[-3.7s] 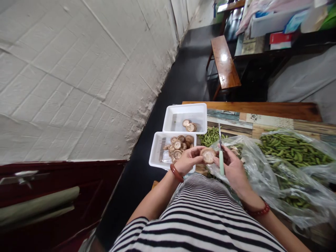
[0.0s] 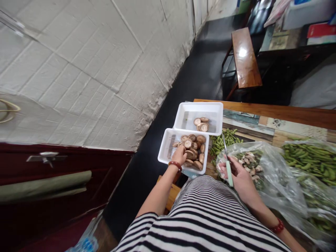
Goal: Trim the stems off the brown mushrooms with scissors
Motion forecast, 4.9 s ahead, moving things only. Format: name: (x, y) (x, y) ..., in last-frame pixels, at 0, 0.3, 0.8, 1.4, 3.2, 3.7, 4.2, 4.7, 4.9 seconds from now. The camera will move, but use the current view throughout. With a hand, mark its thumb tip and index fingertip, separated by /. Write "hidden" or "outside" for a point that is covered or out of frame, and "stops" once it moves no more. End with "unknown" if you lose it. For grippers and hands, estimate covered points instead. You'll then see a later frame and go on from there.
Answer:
scissors with mint green handles: (227, 159) (233, 164) (241, 172) (236, 166) (250, 181) (239, 178) (229, 176) (229, 176) (235, 173)
brown mushroom: (187, 153) (193, 149) (213, 155) (213, 155) (206, 131) (213, 124) stops
brown mushroom: hidden hidden hidden hidden hidden hidden (187, 144) (200, 151) (207, 155)
left hand: (186, 155)/(186, 153) (194, 150)/(192, 148) (212, 159)/(211, 150) (215, 160)/(213, 150) (206, 136)/(207, 130) (193, 133)/(191, 132) (187, 140)/(185, 141) (201, 152)/(199, 148) (207, 160)/(206, 151)
right hand: (219, 166)/(222, 156) (225, 171)/(226, 158) (238, 181)/(237, 166) (252, 177)/(241, 163) (244, 184)/(238, 176) unknown

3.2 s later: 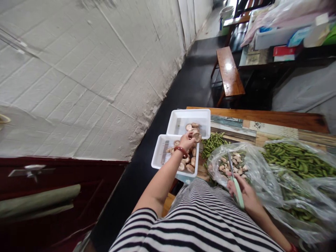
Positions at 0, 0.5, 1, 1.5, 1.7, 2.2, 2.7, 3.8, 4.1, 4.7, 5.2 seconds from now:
scissors with mint green handles: (234, 178) (225, 176) (216, 175) (215, 174) (220, 171) (222, 172) (229, 172) (234, 177) (247, 177) (249, 177) (230, 181)
brown mushroom: (196, 136) (202, 128) stops
brown mushroom: hidden hidden (180, 149) (190, 154) (195, 157) (200, 161) (204, 167) (211, 174) (209, 170) (204, 160) (197, 135)
left hand: (195, 140)/(196, 135) (184, 138)/(183, 137) (179, 145)/(178, 146) (190, 154)/(189, 151) (195, 160)/(195, 153) (201, 168)/(199, 155) (202, 168)/(205, 160) (211, 174)/(214, 168) (207, 171)/(210, 164) (204, 165)/(203, 155) unknown

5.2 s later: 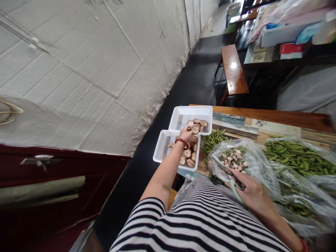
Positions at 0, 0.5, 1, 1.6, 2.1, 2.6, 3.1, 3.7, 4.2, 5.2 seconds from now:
scissors with mint green handles: (229, 174) (218, 170) (222, 172) (228, 165) (225, 162) (226, 162) (228, 165) (229, 164) (229, 165) (232, 170)
brown mushroom: (198, 130) (195, 115) stops
brown mushroom: hidden (186, 149) (189, 148) (203, 152) (203, 154) (204, 156) (203, 153) (206, 161) (205, 162) (205, 153)
right hand: (230, 181)/(227, 170) (221, 177)/(215, 167) (224, 179)/(220, 170) (239, 174)/(231, 161) (242, 171)/(230, 159) (242, 167)/(231, 159) (241, 175)/(232, 162) (252, 167)/(235, 159) (251, 166)/(235, 160) (239, 179)/(234, 164)

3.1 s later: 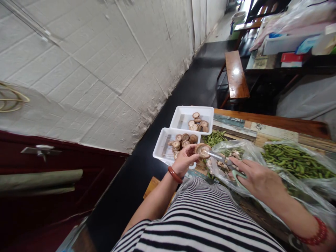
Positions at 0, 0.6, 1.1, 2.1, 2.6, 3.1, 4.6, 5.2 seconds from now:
scissors with mint green handles: (227, 162) (228, 160) (227, 161) (230, 166) (225, 165) (225, 169) (232, 166) (250, 171)
brown mushroom: (203, 151) (205, 159) (204, 159) (205, 151) (204, 150) (203, 149) (203, 151) (194, 126)
left hand: (203, 155)/(202, 147) (205, 155)/(209, 152) (205, 154)/(209, 152) (206, 157)/(201, 148) (208, 155)/(200, 149) (205, 155)/(198, 149) (202, 150)/(199, 144) (218, 160)/(220, 156)
right hand: (238, 171)/(230, 158) (250, 164)/(234, 156) (248, 163)/(233, 157) (237, 174)/(233, 161) (235, 174)/(227, 163) (223, 174)/(222, 165) (225, 166)/(222, 161) (241, 170)/(240, 166)

